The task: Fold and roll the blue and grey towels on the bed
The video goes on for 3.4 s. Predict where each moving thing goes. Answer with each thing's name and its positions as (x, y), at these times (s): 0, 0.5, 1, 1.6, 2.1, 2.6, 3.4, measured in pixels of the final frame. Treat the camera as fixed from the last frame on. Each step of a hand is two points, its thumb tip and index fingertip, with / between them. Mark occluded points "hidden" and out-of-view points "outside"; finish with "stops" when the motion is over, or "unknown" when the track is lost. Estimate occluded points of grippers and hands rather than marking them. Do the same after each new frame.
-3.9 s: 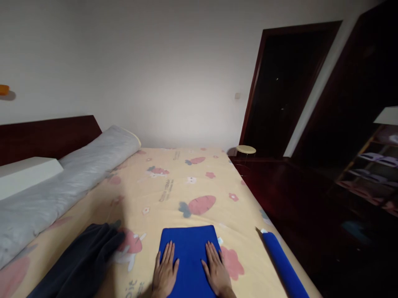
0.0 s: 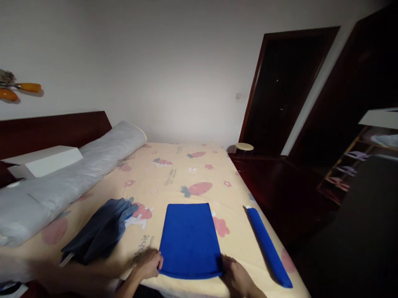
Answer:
right hand: (226, 275)/(219, 270) (224, 269)/(224, 270) (226, 270)/(222, 267) (214, 272)/(216, 269) (210, 271)/(203, 262) outside/(181, 274) (207, 286)/(203, 267)

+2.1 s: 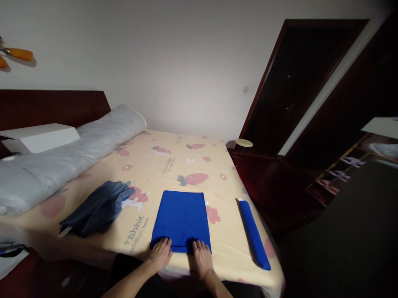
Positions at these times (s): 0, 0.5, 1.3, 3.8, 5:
left hand: (170, 249)/(172, 241) (172, 250)/(175, 241) (174, 268)/(179, 243) (156, 242)/(157, 241) (173, 238)/(177, 239)
right hand: (199, 251)/(193, 243) (179, 276)/(173, 252) (195, 263)/(193, 247) (207, 246)/(204, 243) (189, 244)/(184, 239)

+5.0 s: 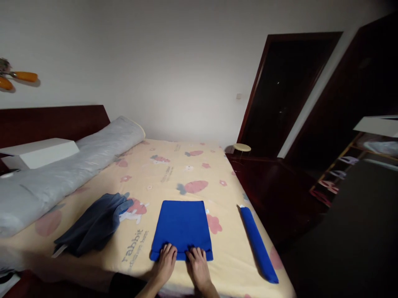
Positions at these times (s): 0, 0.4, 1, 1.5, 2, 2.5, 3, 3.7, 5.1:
left hand: (173, 252)/(177, 254) (160, 253)/(165, 245) (166, 255)/(170, 245) (164, 253)/(172, 242) (158, 249)/(164, 239) (173, 254)/(177, 243) (172, 250)/(180, 238) (163, 248)/(163, 235) (157, 260)/(161, 260)
right hand: (190, 258)/(185, 253) (196, 258)/(193, 248) (196, 254)/(195, 243) (182, 255)/(179, 244) (185, 255)/(182, 242) (183, 255)/(179, 244) (199, 252)/(197, 237) (195, 250)/(195, 237) (207, 265)/(204, 265)

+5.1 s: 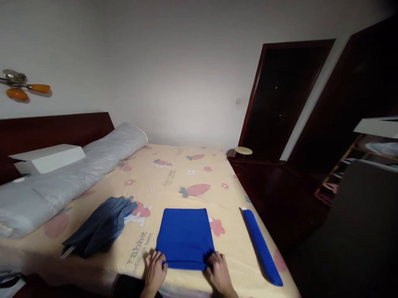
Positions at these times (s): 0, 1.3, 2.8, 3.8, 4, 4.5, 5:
left hand: (162, 262)/(166, 262) (176, 259)/(179, 254) (173, 255)/(179, 243) (166, 244)/(168, 233) (164, 243)/(167, 235) (168, 271)/(174, 256) (162, 255)/(169, 250)
right hand: (211, 268)/(208, 268) (196, 263)/(191, 254) (191, 253)/(189, 242) (201, 243)/(202, 234) (200, 244)/(201, 234) (200, 274)/(193, 256) (206, 256)/(201, 253)

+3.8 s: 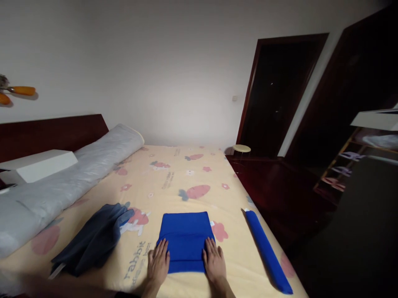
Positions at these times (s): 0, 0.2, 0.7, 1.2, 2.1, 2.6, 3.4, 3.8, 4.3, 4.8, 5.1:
left hand: (166, 252)/(168, 240) (164, 252)/(167, 242) (169, 283)/(175, 266) (163, 265)/(169, 260) (162, 252)/(165, 245) (172, 252)/(177, 247) (165, 253)/(166, 242) (181, 249)/(184, 240) (180, 246)/(184, 237) (167, 246)/(167, 235) (166, 246)/(167, 235)
right hand: (203, 250)/(204, 239) (202, 251)/(203, 239) (204, 284)/(195, 265) (209, 264)/(204, 261) (208, 253)/(204, 243) (198, 253)/(196, 247) (203, 247)/(202, 239) (187, 251)/(184, 241) (189, 248)/(187, 237) (201, 241)/(202, 232) (203, 242)/(203, 232)

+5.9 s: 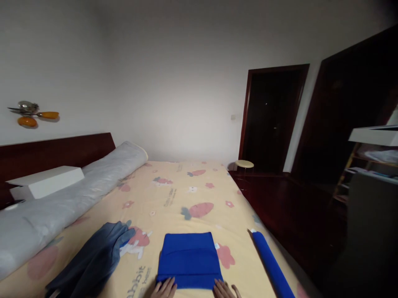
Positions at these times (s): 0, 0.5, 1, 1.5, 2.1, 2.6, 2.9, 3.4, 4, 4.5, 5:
blue towel: (188, 260) (188, 260) (191, 268) (196, 282) (196, 285) (195, 284) (195, 284) (195, 281) stops

